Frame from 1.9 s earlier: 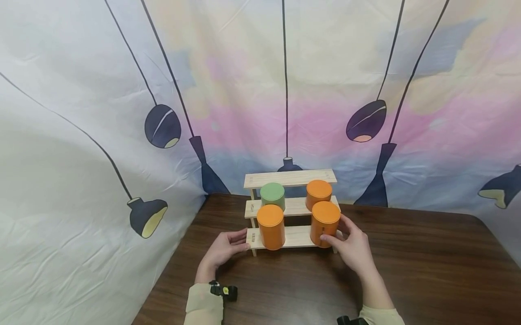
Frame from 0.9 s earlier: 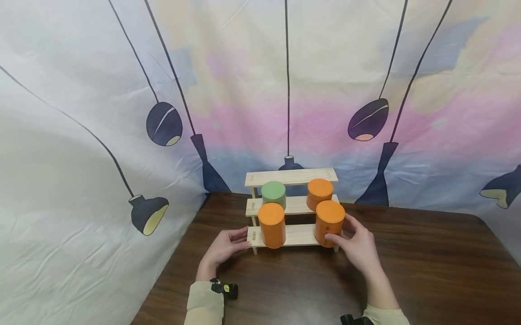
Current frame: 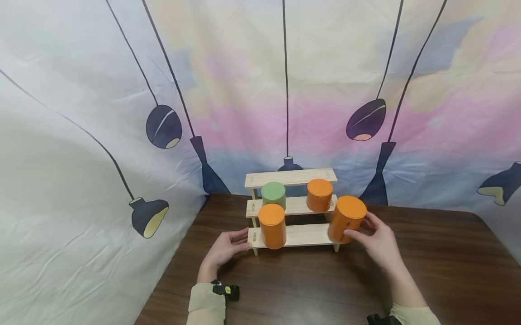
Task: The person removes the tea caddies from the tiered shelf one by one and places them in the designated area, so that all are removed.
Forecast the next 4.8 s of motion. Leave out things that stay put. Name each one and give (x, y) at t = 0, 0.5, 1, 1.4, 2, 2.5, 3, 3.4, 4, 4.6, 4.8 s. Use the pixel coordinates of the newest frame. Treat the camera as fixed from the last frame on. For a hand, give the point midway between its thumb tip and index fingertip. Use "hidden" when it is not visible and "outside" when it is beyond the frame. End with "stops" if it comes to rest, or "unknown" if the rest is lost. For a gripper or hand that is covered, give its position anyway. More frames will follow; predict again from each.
tall orange tea caddy: (347, 219) (365, 213) (366, 216) (361, 215) (358, 211) stops
right hand: (345, 218) (363, 212) (364, 214) (358, 214) stops

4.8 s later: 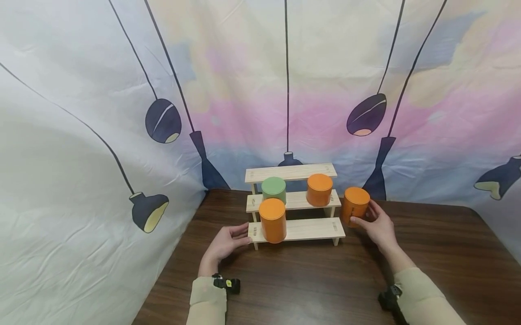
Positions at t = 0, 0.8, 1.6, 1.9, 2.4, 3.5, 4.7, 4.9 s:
right hand: (355, 208) (367, 211) (361, 214) (353, 217) (335, 224) (295, 227) (274, 223) (272, 222)

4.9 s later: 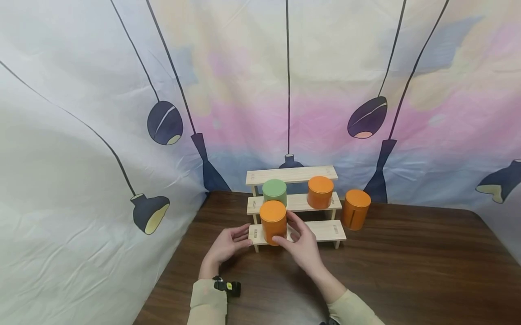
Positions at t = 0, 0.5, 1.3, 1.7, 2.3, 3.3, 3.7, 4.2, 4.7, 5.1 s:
tall orange tea caddy: (274, 223) (274, 223) (274, 224) (274, 224) (274, 224) (278, 225) (281, 225) (289, 229) (306, 230) (335, 227)
right hand: (273, 224) (270, 221) (269, 221) (270, 223) (270, 223) (275, 224) (278, 225) (286, 228) (303, 228) (333, 227)

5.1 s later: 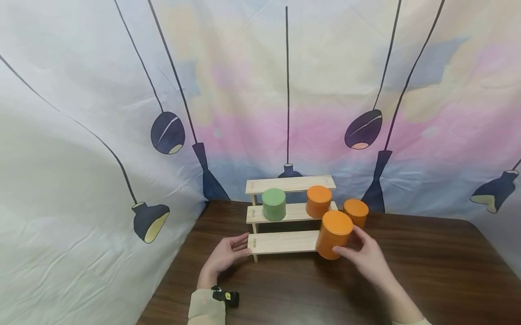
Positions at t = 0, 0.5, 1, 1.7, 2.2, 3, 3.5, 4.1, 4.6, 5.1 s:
tall orange tea caddy: (334, 236) (373, 231) (388, 233) (385, 226) stops
right hand: (332, 235) (372, 233) (389, 232) (385, 226) (382, 226) (382, 226) (383, 225) (383, 225) (382, 224) (389, 223)

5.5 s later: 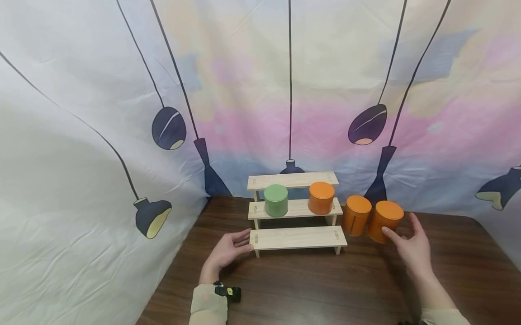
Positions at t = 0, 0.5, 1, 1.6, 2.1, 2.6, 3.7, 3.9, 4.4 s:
short orange tea caddy: (321, 199) (321, 199) (321, 199) (321, 199) (321, 199) (321, 199) (323, 204) (325, 209) (356, 228)
left hand: (246, 238) (238, 224) (241, 209) (246, 209) stops
right hand: (395, 220) (388, 213) (345, 212) (318, 196) (316, 197) (317, 198) (320, 203) (323, 209) (354, 228)

